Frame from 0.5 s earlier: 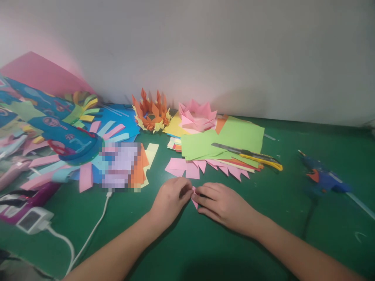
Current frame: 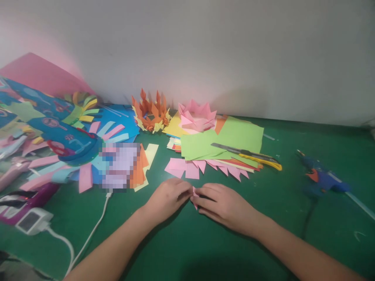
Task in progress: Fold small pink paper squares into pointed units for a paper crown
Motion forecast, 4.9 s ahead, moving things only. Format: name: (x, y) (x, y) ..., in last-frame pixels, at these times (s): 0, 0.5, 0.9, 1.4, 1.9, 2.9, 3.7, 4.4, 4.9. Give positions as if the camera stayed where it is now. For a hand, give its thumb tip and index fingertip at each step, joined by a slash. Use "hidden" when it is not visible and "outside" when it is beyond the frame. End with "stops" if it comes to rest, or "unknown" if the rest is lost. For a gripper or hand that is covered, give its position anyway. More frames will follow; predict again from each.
small folded pink paper: (194, 197) (194, 199) (194, 198) (194, 198) (195, 198) (202, 194) stops
left hand: (203, 196)/(203, 200) (203, 197)/(205, 201) (203, 197)/(206, 201) (204, 200)/(207, 202) (201, 199)/(205, 203) (204, 203)/(217, 204) stops
right hand: (212, 212)/(204, 203) (213, 211)/(205, 203) (213, 211)/(204, 203) (213, 211)/(205, 203) (213, 211)/(204, 204) (216, 191)/(213, 191) (216, 193)/(215, 194) (217, 198)/(216, 200) (218, 199)/(216, 201)

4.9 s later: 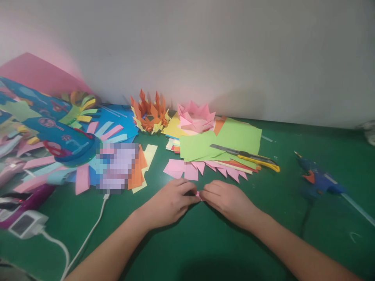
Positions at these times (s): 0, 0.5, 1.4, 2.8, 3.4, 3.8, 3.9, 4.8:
small folded pink paper: (199, 195) (200, 195) (200, 192) (200, 189) (199, 191) (197, 187) (197, 188) (201, 190)
left hand: (203, 203)/(215, 204) (201, 202)/(216, 203) (202, 202)/(214, 206) (209, 194)/(208, 195) (209, 195)/(209, 194) (209, 185)/(204, 184) (210, 185)/(203, 181) (213, 189)/(201, 181)
right hand: (217, 200)/(215, 202) (217, 199)/(217, 203) (216, 199)/(211, 193) (215, 192)/(216, 196) (214, 191)/(215, 195) (211, 188)/(212, 194) (211, 188)/(212, 196) (213, 187)/(219, 197)

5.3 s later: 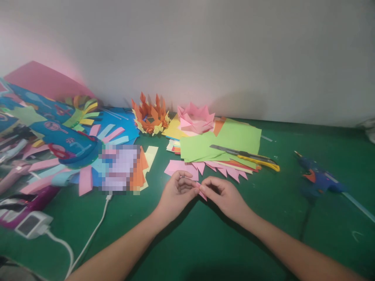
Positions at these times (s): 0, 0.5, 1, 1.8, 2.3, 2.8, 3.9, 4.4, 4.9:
small folded pink paper: (201, 192) (200, 193) (200, 193) (198, 195) (201, 201) (199, 200) (200, 188) (199, 191) (198, 191)
left hand: (214, 191)/(202, 182) (215, 192)/(208, 191) (212, 193)/(208, 189) (211, 193)/(205, 199) (210, 196)/(208, 202) (210, 190)/(205, 198) (214, 189)/(210, 193) (212, 189)/(205, 196) (213, 189)/(208, 195)
right hand: (212, 189)/(219, 201) (212, 189)/(218, 201) (213, 190)/(216, 201) (211, 191)/(215, 206) (210, 195)/(218, 209) (211, 193)/(218, 206) (214, 187)/(219, 197) (212, 191)/(217, 200) (210, 193)/(216, 200)

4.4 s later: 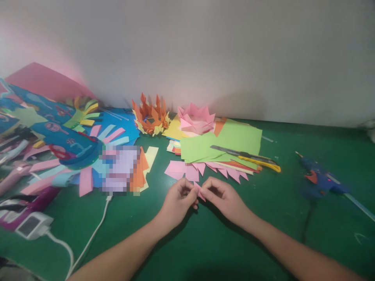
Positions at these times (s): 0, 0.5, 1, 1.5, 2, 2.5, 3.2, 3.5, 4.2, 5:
right hand: (213, 192)/(218, 201) (211, 194)/(217, 201) (213, 193)/(220, 203) (213, 192)/(214, 196) (218, 195)/(217, 199) (218, 199)/(210, 200) (215, 199)/(215, 203) (215, 196)/(216, 200) stops

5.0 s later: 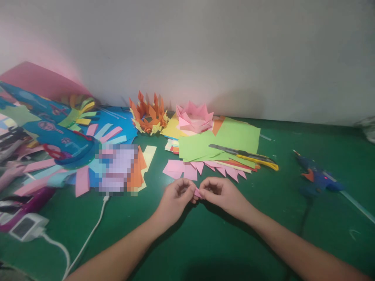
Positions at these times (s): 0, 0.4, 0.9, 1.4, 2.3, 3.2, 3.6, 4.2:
left hand: (210, 187)/(207, 194) (209, 189)/(206, 194) (209, 191)/(205, 192) (214, 192)/(205, 187) (211, 192)/(206, 188) (209, 196)/(207, 200) (208, 197)/(207, 202) (215, 197)/(213, 200)
right hand: (212, 195)/(213, 199) (211, 195)/(215, 201) (210, 196)/(213, 200) (212, 195)/(218, 205) (209, 194)/(216, 206) (213, 195)/(213, 198) (211, 194)/(214, 201) (212, 189)/(215, 194)

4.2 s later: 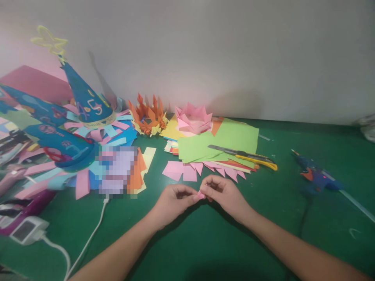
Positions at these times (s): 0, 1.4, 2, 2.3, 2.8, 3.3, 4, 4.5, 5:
left hand: (214, 198)/(213, 201) (212, 196)/(206, 201) (208, 198)/(204, 202) (206, 203)/(203, 202) (210, 196)/(207, 201) (209, 200)/(207, 204) (209, 199)/(206, 202) (211, 196)/(210, 199) (210, 198)/(206, 200)
right hand: (211, 190)/(215, 195) (212, 197)/(209, 201) (213, 198)/(208, 201) (211, 200)/(206, 203) (214, 197)/(212, 200) (212, 197)/(217, 191) (210, 195)/(219, 185) (213, 188)/(218, 180) (213, 190)/(219, 184)

